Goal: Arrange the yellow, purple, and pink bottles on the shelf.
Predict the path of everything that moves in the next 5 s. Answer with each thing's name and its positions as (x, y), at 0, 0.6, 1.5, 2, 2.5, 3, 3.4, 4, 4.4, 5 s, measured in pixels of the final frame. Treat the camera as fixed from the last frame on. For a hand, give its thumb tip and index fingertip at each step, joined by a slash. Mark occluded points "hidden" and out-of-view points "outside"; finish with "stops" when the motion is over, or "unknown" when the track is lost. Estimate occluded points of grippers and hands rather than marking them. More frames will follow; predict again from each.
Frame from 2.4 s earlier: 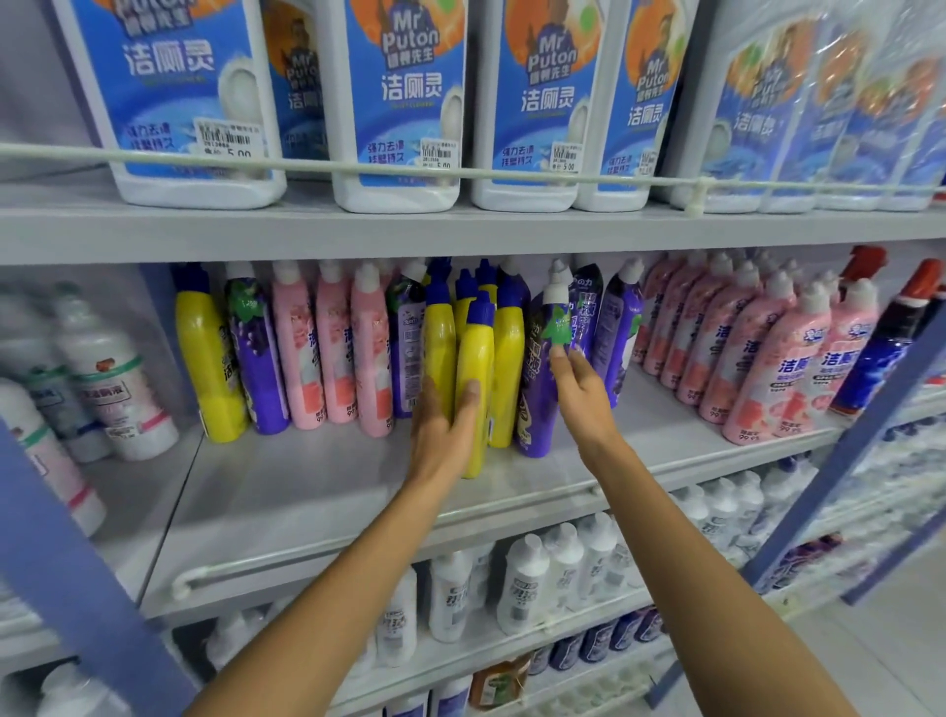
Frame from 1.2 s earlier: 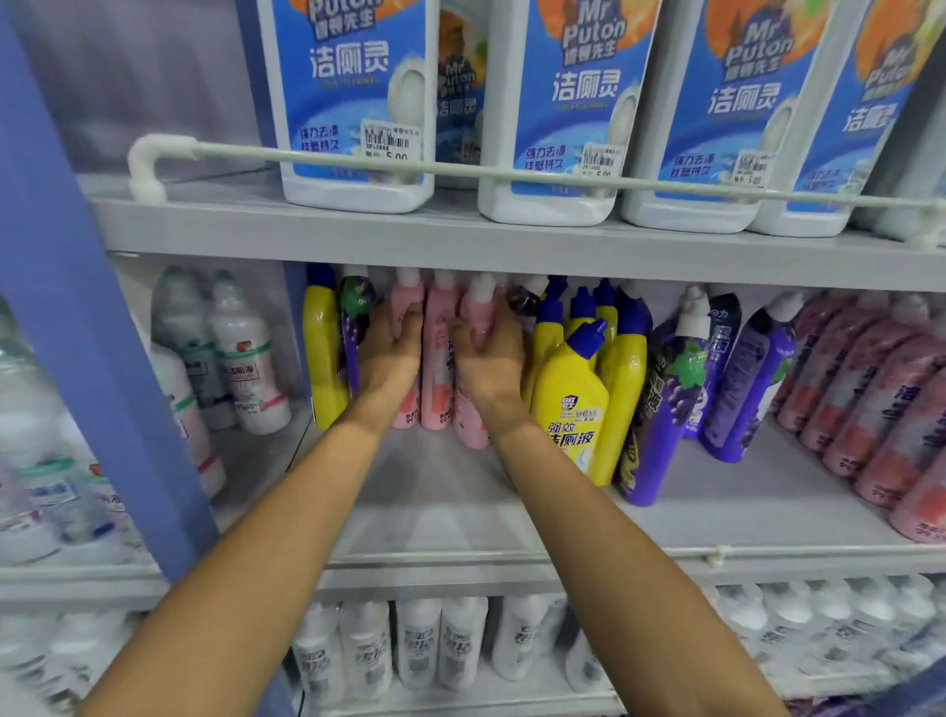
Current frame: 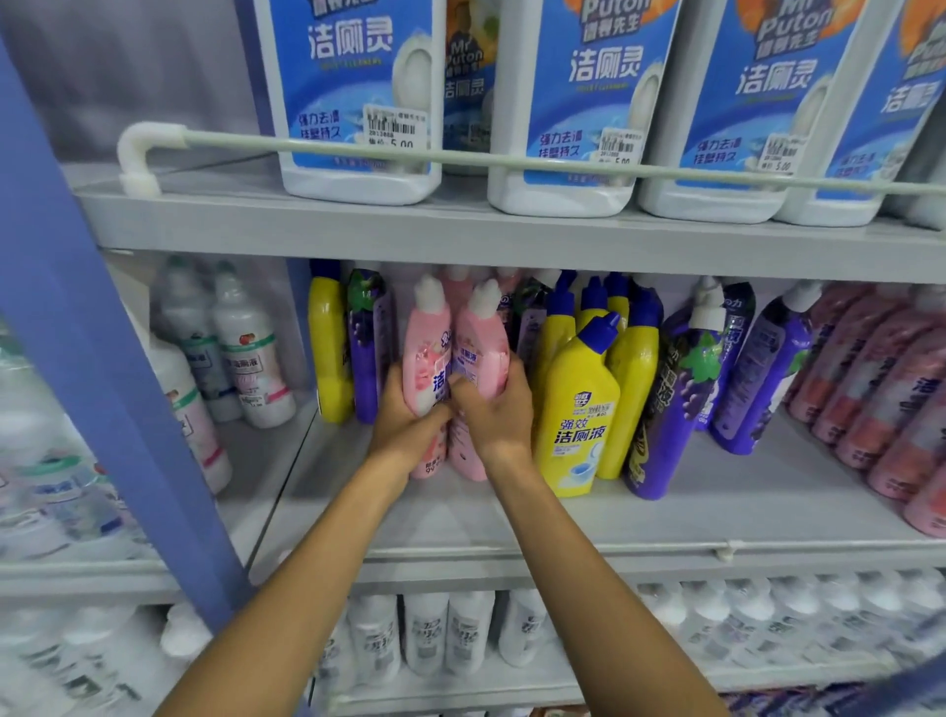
pink toilet cleaner bottle: (427, 377) (457, 391) (832, 418) (823, 403) (818, 386) (819, 354) (802, 349) (810, 347) (801, 342) (873, 324)
pink toilet cleaner bottle: (479, 378) (530, 384) (894, 421) (892, 417) (894, 417) (902, 425) (904, 427) (899, 426) (904, 426) (874, 415)
left hand: (456, 402)/(429, 363) (489, 425)/(470, 376) (865, 452)/(816, 407) (837, 435)/(817, 407) (846, 413)/(790, 384) (834, 387)/(781, 357) (781, 348)/(753, 349) (793, 361)/(781, 357) (814, 361)/(756, 344) (912, 425)/(855, 409)
right hand: (450, 378)/(477, 360) (511, 398)/(523, 371) (879, 429)/(875, 410) (885, 436)/(893, 426) (888, 438)/(907, 435) (896, 443)/(923, 442) (910, 446)/(921, 436) (906, 450)/(926, 440) (909, 449)/(922, 445) (895, 440)/(898, 416)

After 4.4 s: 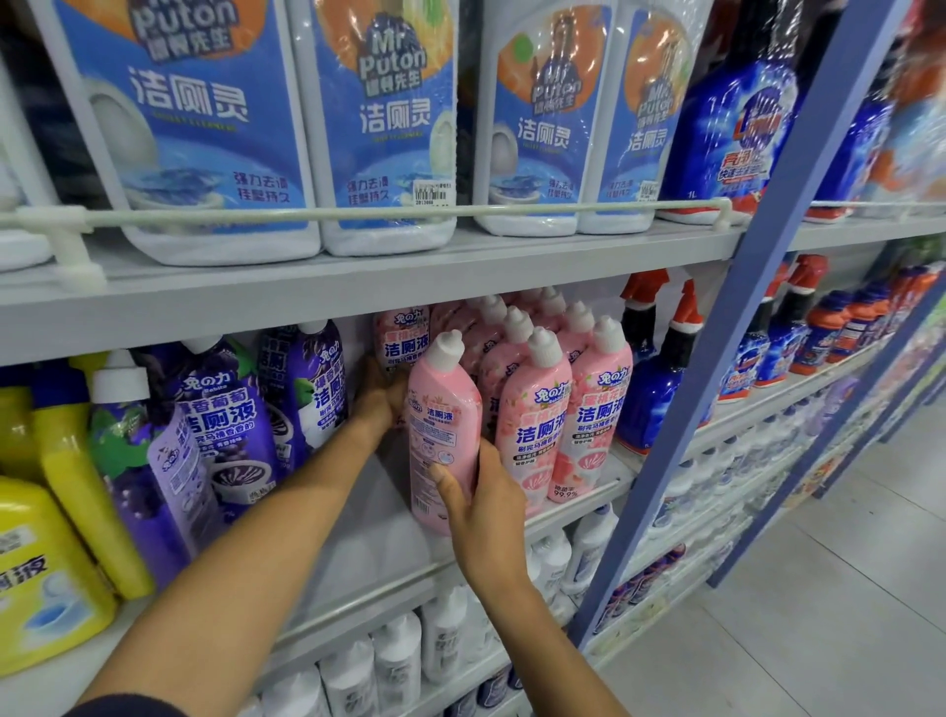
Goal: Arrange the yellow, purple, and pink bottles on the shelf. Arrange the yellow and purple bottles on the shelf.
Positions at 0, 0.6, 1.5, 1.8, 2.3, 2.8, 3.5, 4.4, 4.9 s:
pink toilet cleaner bottle: (443, 435) (424, 428) (412, 376) stops
yellow bottle with blue cap: (37, 566) (37, 566) (37, 566) (37, 566) (37, 566) (37, 566) (11, 545) outside outside
purple bottle with white cap: (152, 476) (152, 476) (152, 476) (152, 476) (152, 476) (152, 476) (139, 503) (119, 509) (105, 517)
left hand: (416, 366)/(379, 355) (433, 437)/(414, 423) (427, 377)/(407, 373) (423, 377)/(404, 366) (368, 393)/(354, 386) outside (7, 581)/outside outside outside
right hand: (437, 462)/(457, 450) (432, 453)/(446, 422) (485, 445)/(478, 423) (490, 446)/(482, 428) (488, 442)/(454, 429) (268, 473)/(259, 463) (117, 513)/(156, 468) (118, 507)/(156, 463) (111, 506)/(161, 456)

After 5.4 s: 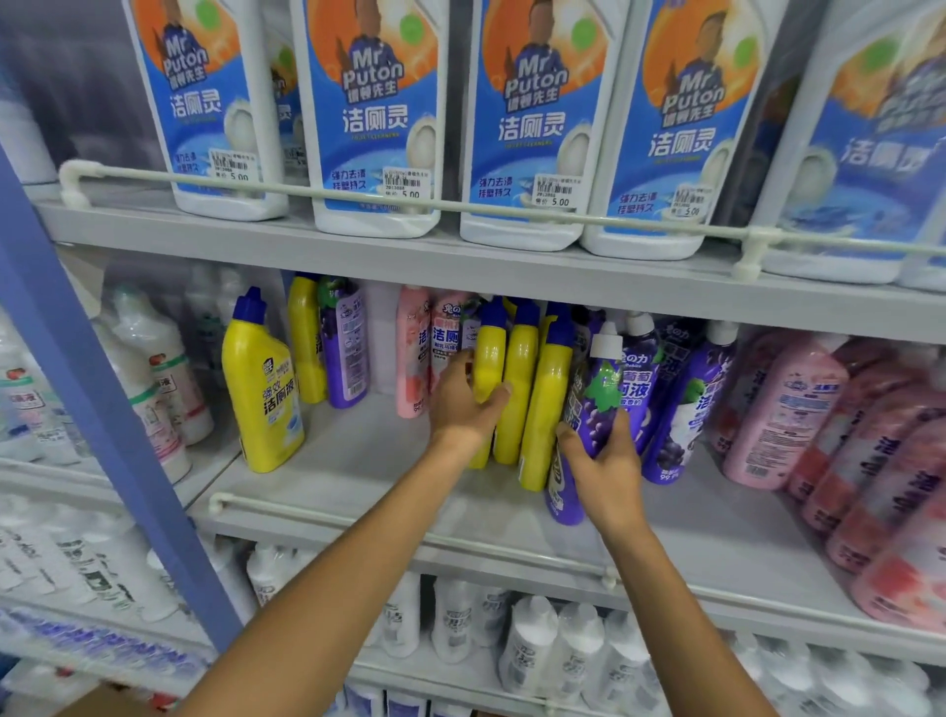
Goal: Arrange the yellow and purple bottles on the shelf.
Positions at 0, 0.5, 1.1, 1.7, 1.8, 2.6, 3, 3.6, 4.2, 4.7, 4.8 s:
yellow bottle with blue cap: (486, 381) (460, 398) (329, 413) (315, 401) (316, 397) (319, 393) (315, 394) (260, 389) (261, 384) (254, 391) (252, 385)
yellow bottle with blue cap: (545, 405) (545, 405) (545, 405) (532, 403) (533, 400) (540, 423) (425, 415) (310, 385) (306, 392) (297, 383) (297, 383)
purple bottle with white cap: (585, 427) (589, 422) (580, 418) (572, 406) stops
left hand: (514, 382)/(482, 361) (477, 403)/(451, 379) (352, 415)/(333, 398) (331, 406)/(312, 382) (331, 403)/(310, 379) (330, 404)/(309, 373) (325, 412)/(303, 383) (273, 409)/(228, 376) (267, 399)/(242, 369) (214, 378)/(240, 361) (191, 368)/(231, 361)
right hand: (564, 424)/(591, 399) (564, 420)/(594, 397) (565, 405)/(613, 396) (552, 348)/(566, 346) (552, 351)/(572, 349) (510, 440)/(527, 444) (397, 440)/(406, 451) (284, 423)/(308, 411) (272, 412)/(315, 383) (326, 379)/(333, 370) (343, 368)/(359, 367)

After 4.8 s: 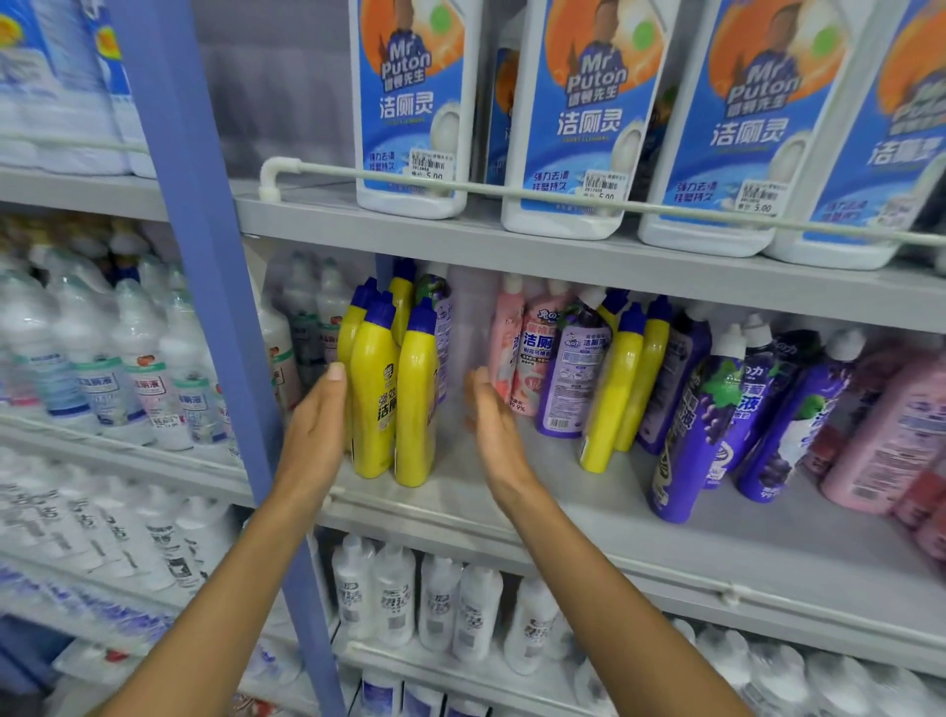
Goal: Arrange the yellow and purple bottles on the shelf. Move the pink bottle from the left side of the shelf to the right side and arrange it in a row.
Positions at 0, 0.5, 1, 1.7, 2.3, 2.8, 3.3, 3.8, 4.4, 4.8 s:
pink toilet cleaner bottle: (504, 343) (504, 343) (505, 354) (507, 372) (494, 376) (475, 386) (480, 377) (480, 375) (480, 385) (517, 395)
pink toilet cleaner bottle: (541, 349) (541, 349) (541, 349) (541, 349) (541, 349) (541, 349) (531, 352) (530, 354) (546, 395) (598, 401)
purple bottle with white cap: (573, 364) (573, 364) (588, 343) (580, 391) (625, 402) (676, 400) stops
left hand: (337, 361)/(364, 356) (445, 301)/(467, 299) (542, 306)/(501, 328) (512, 349)/(496, 344) (510, 376)/(490, 367) (493, 389)/(467, 374) (492, 394)/(465, 376) (492, 394)/(462, 378) (502, 399)/(476, 378) (536, 417)/(524, 381)
right hand: (474, 368)/(467, 368) (629, 329)/(601, 329) (542, 329)/(611, 333) (563, 372)/(591, 352) (608, 384)/(638, 367) (640, 327)/(650, 305) (537, 307)/(561, 300) (503, 314)/(556, 319) (512, 369)/(553, 381) (562, 412)/(586, 395)

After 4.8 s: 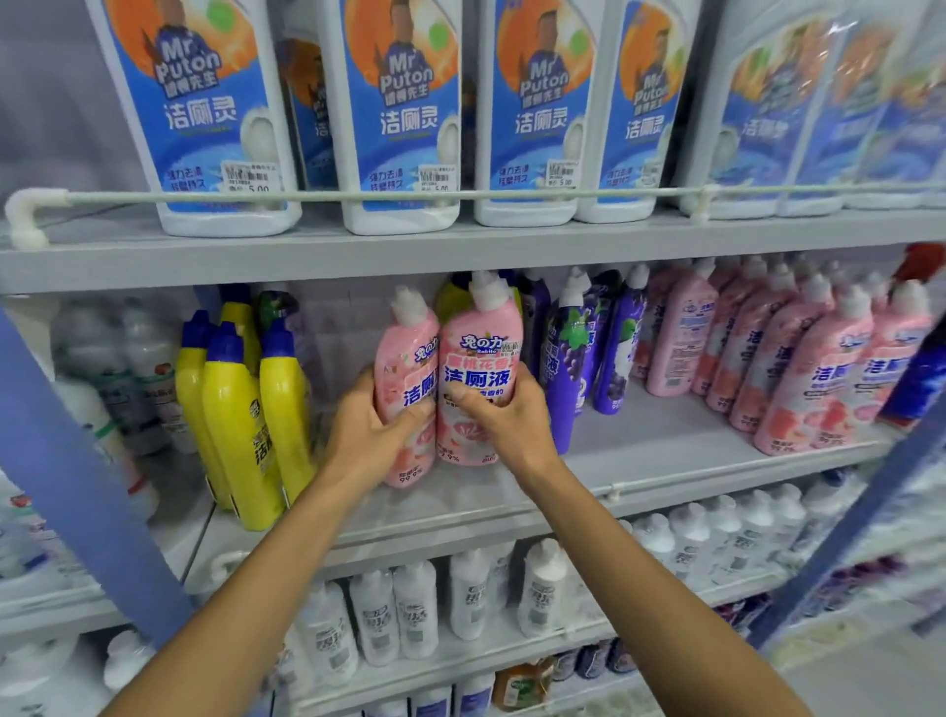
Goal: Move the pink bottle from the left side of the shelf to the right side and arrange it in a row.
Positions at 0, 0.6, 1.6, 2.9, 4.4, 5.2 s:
pink toilet cleaner bottle: (681, 330) (681, 330) (681, 330) (681, 330) (689, 315) (699, 347)
pink toilet cleaner bottle: (406, 389) (668, 369) (681, 380) (626, 374) stops
pink toilet cleaner bottle: (479, 373) (729, 359) (730, 384) (648, 364) stops
left hand: (430, 404)/(408, 374) (695, 385)/(661, 352) (694, 393)/(672, 363) (653, 378)/(612, 370) (634, 385)/(608, 377) (643, 383)/(609, 374)
right hand: (451, 392)/(468, 370) (714, 373)/(720, 356) (732, 389)/(735, 365) (644, 374)/(658, 357) (678, 300)/(721, 288) (692, 328)/(719, 307)

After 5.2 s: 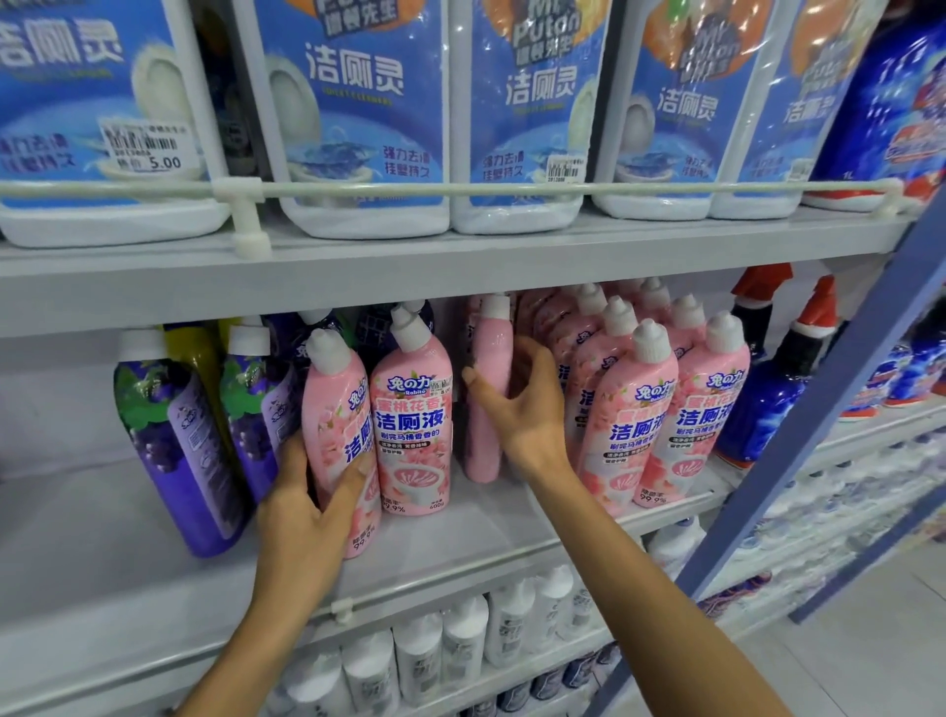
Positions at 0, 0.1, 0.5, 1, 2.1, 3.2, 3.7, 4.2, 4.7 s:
pink toilet cleaner bottle: (488, 389) (486, 388) (484, 382) (488, 382) (499, 353) (466, 353) stops
pink toilet cleaner bottle: (340, 444) (341, 444) (339, 443) (341, 444) (341, 443) (340, 444) (342, 441) (416, 436) (486, 385)
pink toilet cleaner bottle: (412, 415) (412, 415) (412, 415) (412, 415) (412, 415) (412, 415) (415, 418) (489, 435) (529, 442)
left hand: (367, 461)/(334, 443) (369, 461)/(334, 441) (365, 463)/(334, 443) (366, 464)/(337, 440) (367, 466)/(333, 442) (364, 470)/(328, 437) (362, 468)/(329, 434) (430, 467)/(395, 426) (478, 410)/(463, 397)
right hand: (467, 369)/(514, 336) (479, 372)/(509, 340) (489, 353)/(512, 327) (476, 360)/(512, 338) (467, 354)/(517, 337) (536, 363)/(517, 363) (403, 421)/(417, 404) (477, 446)/(492, 421) (517, 455)/(546, 434)

